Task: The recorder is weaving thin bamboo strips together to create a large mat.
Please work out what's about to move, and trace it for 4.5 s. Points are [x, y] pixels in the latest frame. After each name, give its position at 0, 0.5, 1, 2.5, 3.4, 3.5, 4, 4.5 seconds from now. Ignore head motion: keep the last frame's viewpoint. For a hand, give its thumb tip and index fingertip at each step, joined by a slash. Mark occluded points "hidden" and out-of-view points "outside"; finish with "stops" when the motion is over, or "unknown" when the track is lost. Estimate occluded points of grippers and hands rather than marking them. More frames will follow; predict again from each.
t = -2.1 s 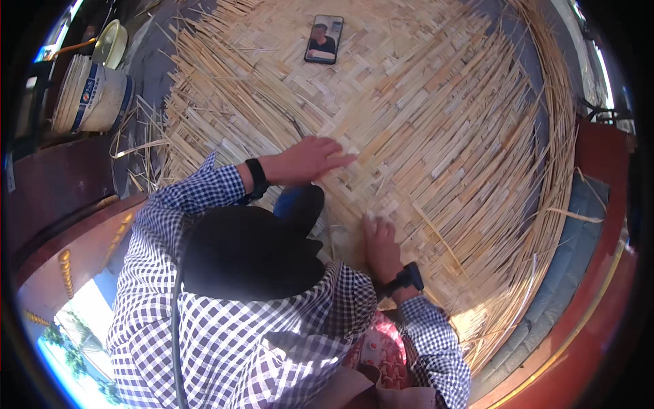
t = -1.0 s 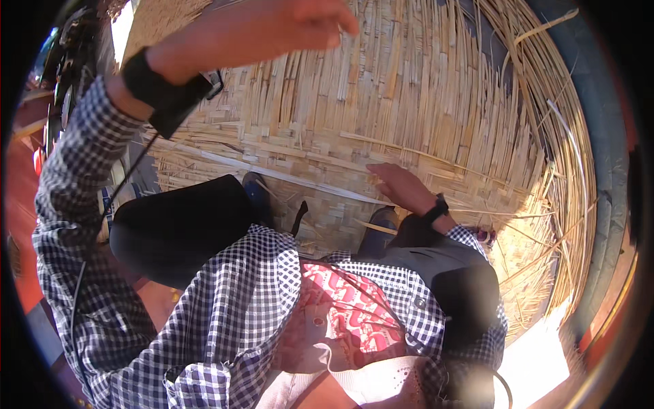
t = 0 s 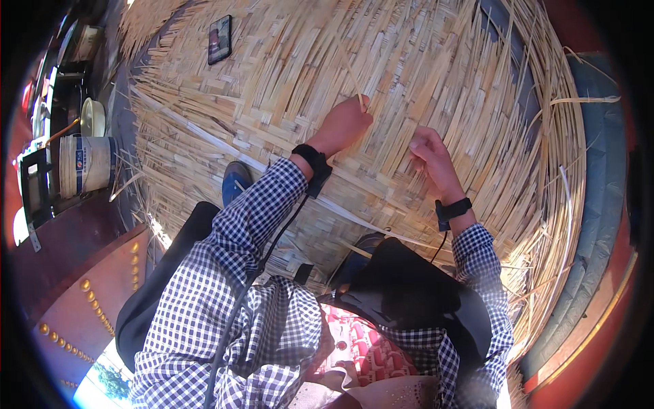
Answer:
bunch of bamboo strip ends: [434, 77] [454, 92] [435, 85] [447, 126] hidden hidden hidden hidden
left hand: [371, 113]/[366, 104] [368, 124]/[372, 124] [366, 123]/[365, 127] [407, 135]/[410, 145] [389, 142]/[392, 137] [401, 159]/[405, 154] [424, 140]/[430, 165] [424, 142]/[435, 158]
right hand: [413, 146]/[414, 132] [400, 132]/[389, 118] [393, 126]/[395, 108] [425, 156]/[431, 147] [486, 197]/[490, 184] [493, 202]/[497, 191] [511, 195]/[513, 185] [486, 183]/[484, 178]

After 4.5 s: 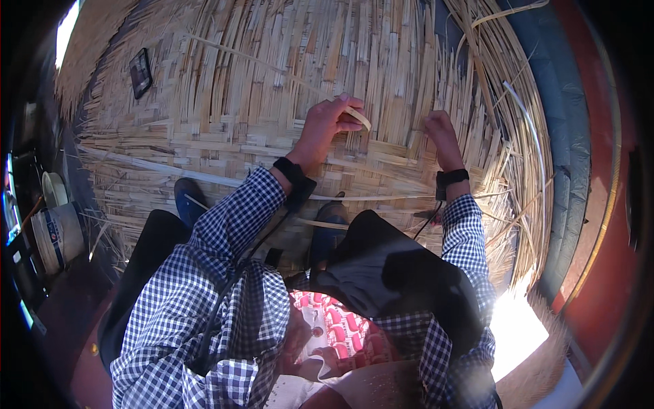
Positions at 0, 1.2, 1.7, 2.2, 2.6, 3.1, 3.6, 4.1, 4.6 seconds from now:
thin bamboo strip: hidden hidden hidden hidden hidden hidden [405, 122] [423, 145] [423, 152]
bunch of bamboo strip ends: [427, 87] [433, 77] [459, 92] [489, 126] [453, 80] [399, 69] [464, 96] [425, 104] [425, 104]
left hand: [342, 96]/[360, 108] [388, 87]/[394, 84] [420, 125]/[408, 123] [377, 86]/[371, 93] [377, 85]/[379, 88] [342, 95]/[349, 91] [373, 97]/[374, 87] [350, 146]/[362, 112] [349, 158]/[368, 139]
right hand: [429, 117]/[426, 114] [387, 127]/[383, 82] [404, 114]/[425, 74] [431, 127]/[418, 117] [462, 98]/[433, 95] [378, 105]/[369, 100] [424, 109]/[423, 90] [430, 140]/[430, 131] [418, 149]/[422, 146]

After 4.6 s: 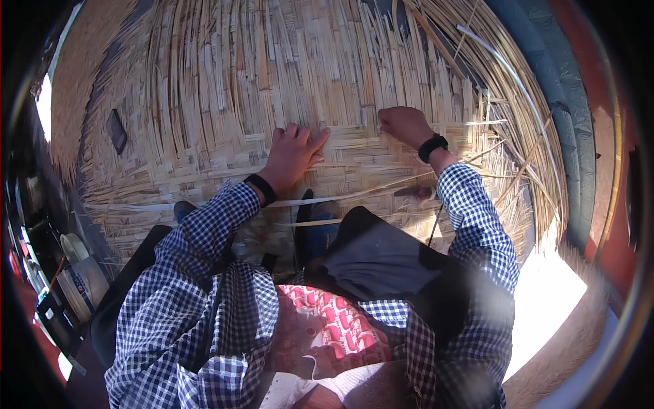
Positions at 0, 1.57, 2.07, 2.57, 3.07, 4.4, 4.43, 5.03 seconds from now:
thin bamboo strip: [393, 126] [409, 125] [412, 124] [440, 130] hidden [459, 129] [460, 128] hidden
left hand: [315, 154]/[327, 130] [357, 98]/[358, 96] [359, 119]/[357, 117] [358, 113]/[358, 100] [418, 114]/[424, 120] [429, 105]/[429, 105] [433, 108]/[435, 104] [449, 137]/[451, 136]
right hand: [387, 125]/[391, 120] [414, 122]/[415, 121] [415, 118]/[414, 119] [457, 129]/[461, 130] [437, 106]/[439, 103] [472, 127]/[473, 119] [472, 126]/[472, 119] [474, 106]/[476, 104]

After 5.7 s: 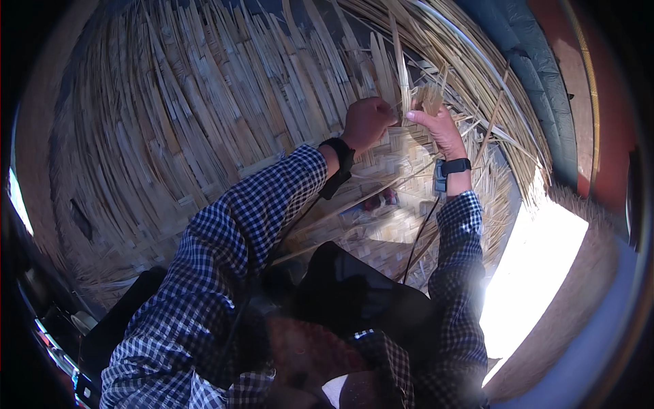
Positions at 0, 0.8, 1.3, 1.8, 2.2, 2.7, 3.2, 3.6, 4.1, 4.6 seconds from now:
long flat bamboo strip: hidden [155, 243] [155, 243] [155, 243] [180, 228] hidden hidden [190, 161] [291, 96] [230, 183]
right hand: [409, 112]/[408, 101] [415, 42]/[406, 19] unknown

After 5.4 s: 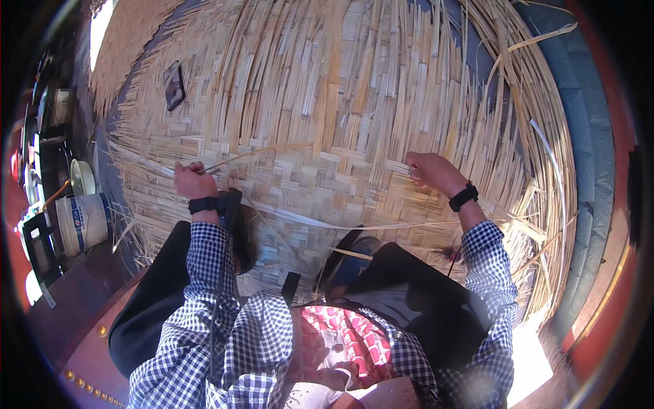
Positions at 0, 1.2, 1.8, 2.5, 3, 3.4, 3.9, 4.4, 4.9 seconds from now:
long flat bamboo strip: [317, 149] [338, 151] [391, 162] [417, 163] [417, 163] [428, 167] [426, 161] [442, 170] [455, 178]
left hand: [181, 158]/[186, 162] [330, 165]/[322, 159] [324, 164]/[328, 130] [432, 162]/[425, 149] [446, 124]/[444, 127] [478, 109]/[470, 106] [429, 168]/[433, 153] [423, 157]/[413, 154] [415, 139]/[411, 143]
right hand: [416, 170]/[414, 163] [343, 133]/[351, 129] [405, 165]/[406, 162] [481, 162]/[478, 151] [462, 191]/[460, 184] [486, 138]/[493, 126] [482, 112]/[490, 108] [435, 125]/[443, 122] [461, 144]/[457, 133]

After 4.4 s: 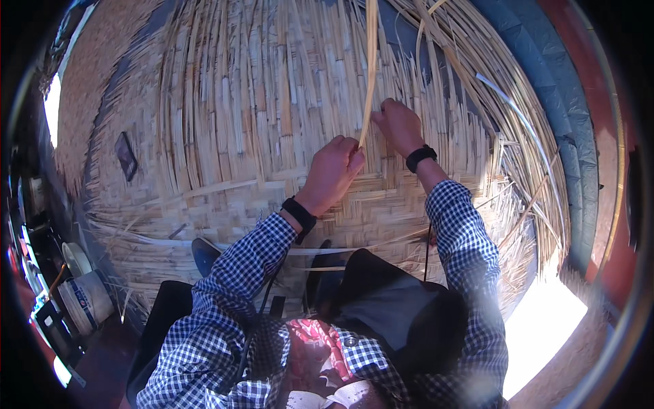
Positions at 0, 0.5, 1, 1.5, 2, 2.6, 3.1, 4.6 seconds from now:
long flat bamboo strip: [386, 165] [406, 167] [406, 167] [406, 167] [406, 167] [406, 167] [421, 170] [438, 166]
left hand: [365, 156]/[354, 157] [354, 140]/[353, 145] [389, 164]/[394, 151] [412, 163]/[406, 157] [392, 161]/[399, 162] [389, 155]/[385, 147] [379, 184]/[390, 164] [426, 154]/[427, 150]
right hand: [375, 117]/[383, 111] [397, 132]/[391, 121] [482, 202]/[474, 200] [428, 173]/[427, 162] [417, 138]/[419, 125] [442, 162]/[443, 150] [462, 175]/[464, 170] [465, 168]/[468, 160]

